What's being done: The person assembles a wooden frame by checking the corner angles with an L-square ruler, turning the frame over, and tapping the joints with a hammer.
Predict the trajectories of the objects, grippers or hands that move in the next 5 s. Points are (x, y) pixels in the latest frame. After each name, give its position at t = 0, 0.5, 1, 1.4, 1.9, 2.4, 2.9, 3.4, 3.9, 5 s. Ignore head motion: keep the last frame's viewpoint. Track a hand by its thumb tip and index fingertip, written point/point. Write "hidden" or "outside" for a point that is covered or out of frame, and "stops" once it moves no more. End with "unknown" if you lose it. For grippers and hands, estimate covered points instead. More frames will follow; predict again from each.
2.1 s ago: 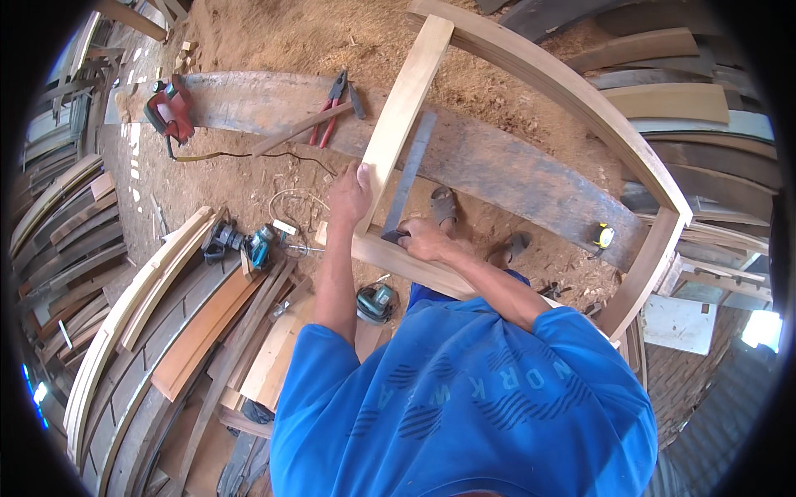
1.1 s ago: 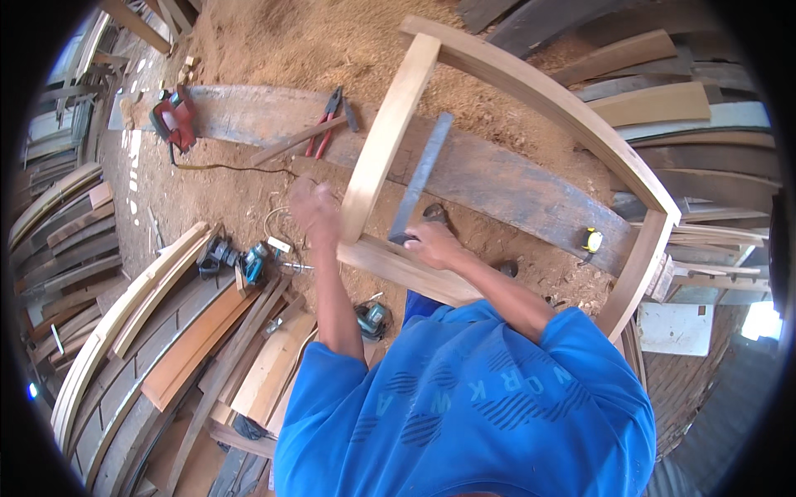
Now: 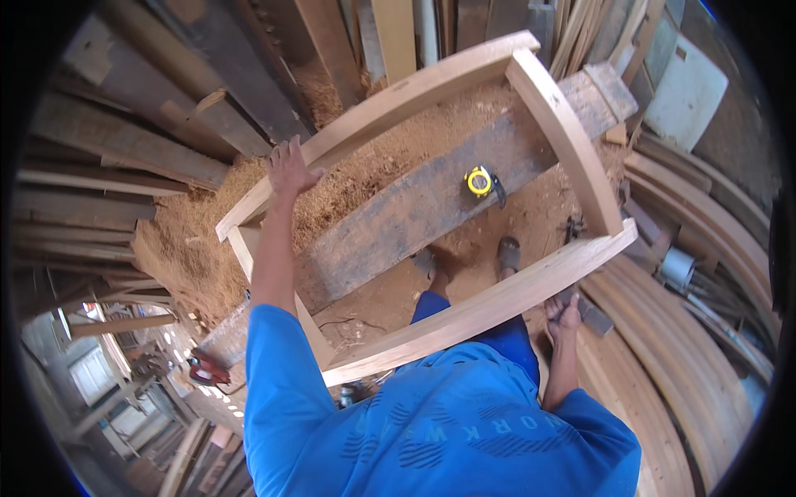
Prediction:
rectangular wooden frame: (367, 118) (376, 107) (171, 98) (98, 277) (142, 286) (137, 324) (155, 359) (304, 327) (405, 322) (425, 323)
metal L-square ruler: (566, 296) hidden hidden hidden hidden hidden hidden hidden hidden (369, 55)
left hand: (322, 166)/(295, 134) (314, 167)/(306, 140) (191, 197)/(157, 174) (159, 332)/(130, 323) (239, 293)/(219, 292) (245, 307)/(220, 302) (190, 343)/(187, 302) (340, 309)/(361, 279) (460, 310)/(480, 286) (409, 342)/(417, 318)
right hand: (580, 292)/(563, 288) (571, 280)/(556, 265) (749, 220)/(735, 169) unknown

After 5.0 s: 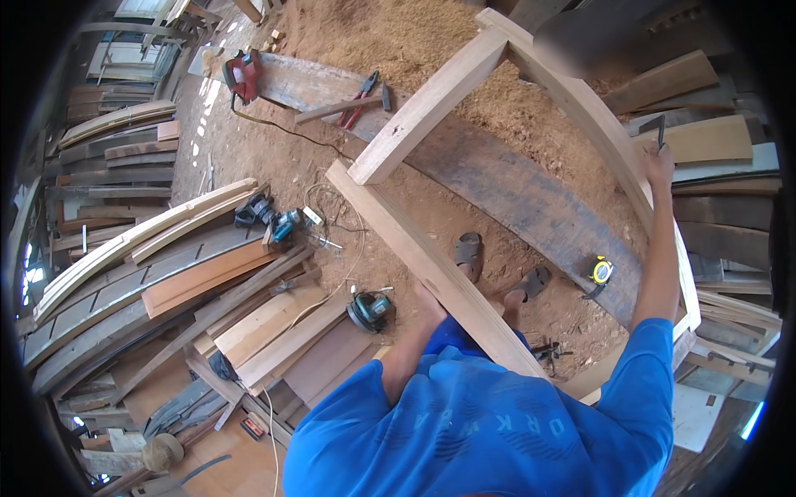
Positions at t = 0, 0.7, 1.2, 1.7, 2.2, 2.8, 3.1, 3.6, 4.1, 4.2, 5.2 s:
rectangular wooden frame: (435, 271) (413, 269) (411, 251) (397, 238) (395, 242) (405, 262) (405, 262) (405, 262) (405, 262) (405, 262) (431, 251)
metal L-square ruler: (657, 128) (484, 174) (432, 173) (415, 158) (416, 156) (462, 147) (493, 155) stops
wooden-handled hammer: (345, 107) (345, 107) (345, 107) (345, 107) (345, 107) (345, 107) (345, 107) (356, 109) (393, 154) (404, 209) (280, 251)
left hand: (418, 269)/(441, 262) (361, 178)/(364, 178) (356, 186)/(363, 184) (359, 191)/(365, 185) (359, 190)/(366, 186) (349, 181)/(350, 176) (326, 152)/(304, 134) (321, 133)/(322, 121) (347, 172)/(360, 164) (339, 193)/(373, 182) (372, 160)/(385, 179)
right hand: (647, 136)/(654, 144) (468, 223)/(473, 218) (414, 226)/(418, 222) (394, 212)/(398, 208) (394, 212)/(398, 207) (447, 198)/(450, 192) (486, 201)/(492, 191) (490, 206)/(510, 204) (343, 146)/(370, 138) (370, 189)/(386, 186) (286, 254)/(301, 259)

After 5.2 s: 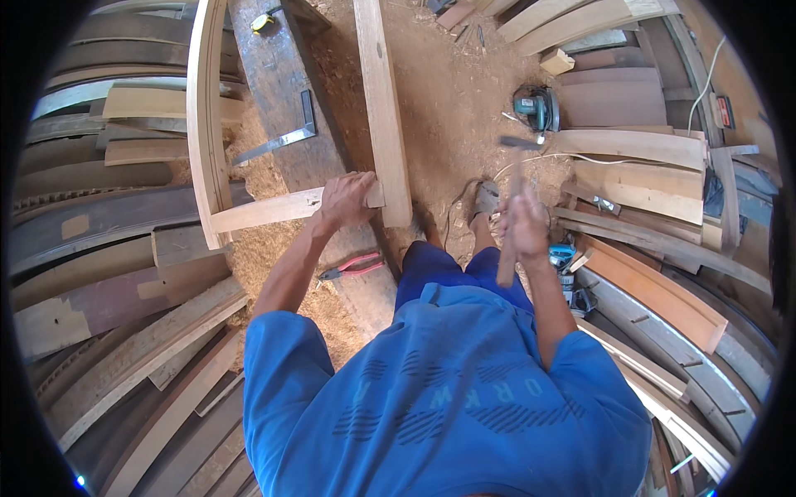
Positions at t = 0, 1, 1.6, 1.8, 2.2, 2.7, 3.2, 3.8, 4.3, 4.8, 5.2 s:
rectangular wooden frame: (379, 93) (378, 99) (380, 99) (386, 89) (391, 60) (410, 58) (410, 58) (407, 63) (412, 73) (401, 79) (394, 80)
metal L-square ruler: (284, 140) (284, 140) (284, 140) (284, 140) (284, 140) (284, 140) (284, 140) (322, 145) (333, 181) stops
wooden-handled hammer: (514, 199) (489, 205) (429, 228) (462, 191) (376, 76) (281, 54) stops
left hand: (370, 208)/(372, 182) (368, 209)/(369, 184) (368, 211)/(368, 182) (374, 210)/(370, 181) (387, 197)/(378, 180) (376, 198)/(334, 203) (391, 209)/(394, 219) (384, 202)/(386, 214) (387, 202)/(380, 215) (387, 202)/(384, 213) (392, 203)/(388, 214)
right hand: (519, 195)/(514, 179) (491, 197)/(485, 197) (422, 227)/(421, 223) (455, 193)/(460, 177) (403, 95)/(385, 54) (304, 56)/(288, 61) (315, 102)/(293, 109) (368, 134)/(362, 136) (386, 159)/(383, 164) stops

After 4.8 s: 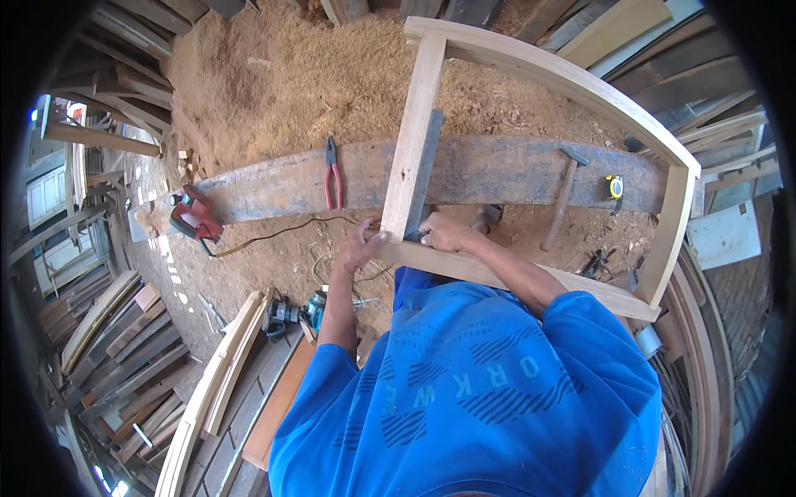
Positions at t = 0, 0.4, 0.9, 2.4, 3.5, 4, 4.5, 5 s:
rectangular wooden frame: (491, 272) (491, 272) (513, 275) (566, 294) (559, 290) (557, 292) (553, 290) (541, 288)
metal L-square ruler: (423, 183) (421, 183) (436, 169) (643, 257) (642, 257) (642, 257) (643, 253) (643, 160)
left hand: (387, 236)/(380, 220) (386, 236)/(378, 219) (377, 211)/(349, 193) (623, 296)/(619, 291) (623, 294)/(618, 291) (622, 296)/(617, 291) (623, 293)/(619, 288) (659, 185)/(657, 188)
right hand: (424, 242)/(421, 232) (424, 240)/(422, 232) (427, 230)/(429, 221) (644, 300)/(641, 297) (645, 300)/(641, 297) (645, 300)/(641, 296) (645, 300)/(641, 296) (639, 304)/(636, 301)

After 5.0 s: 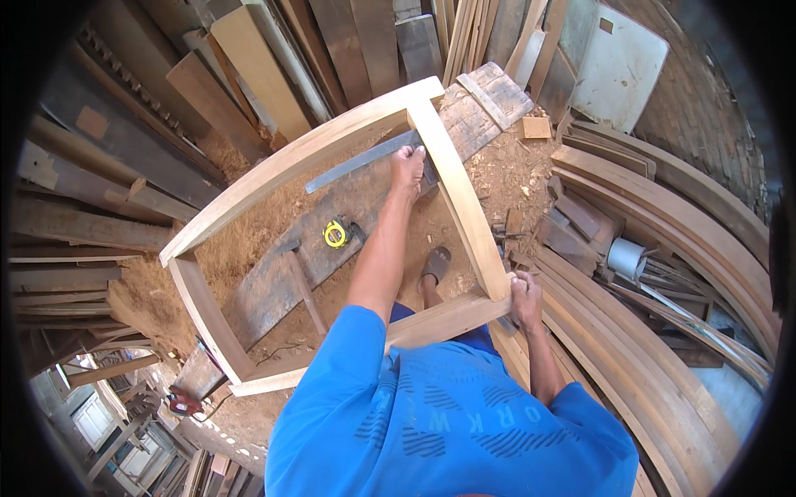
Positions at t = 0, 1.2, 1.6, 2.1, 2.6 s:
rectangular wooden frame: (404, 333) (413, 335) (345, 356) (345, 356) (355, 345)
metal L-square ruler: (376, 153) (365, 134) (398, 186) (285, 252) (244, 322)
left hand: (423, 147)/(424, 153) (416, 125)/(418, 134) (434, 221)/(425, 201) (270, 302)/(255, 296) (250, 383)/(259, 368)
right hand: (515, 280)/(517, 275) (517, 279)/(520, 272) (446, 197)/(424, 205) (303, 282)/(311, 277) (269, 360)/(269, 352)

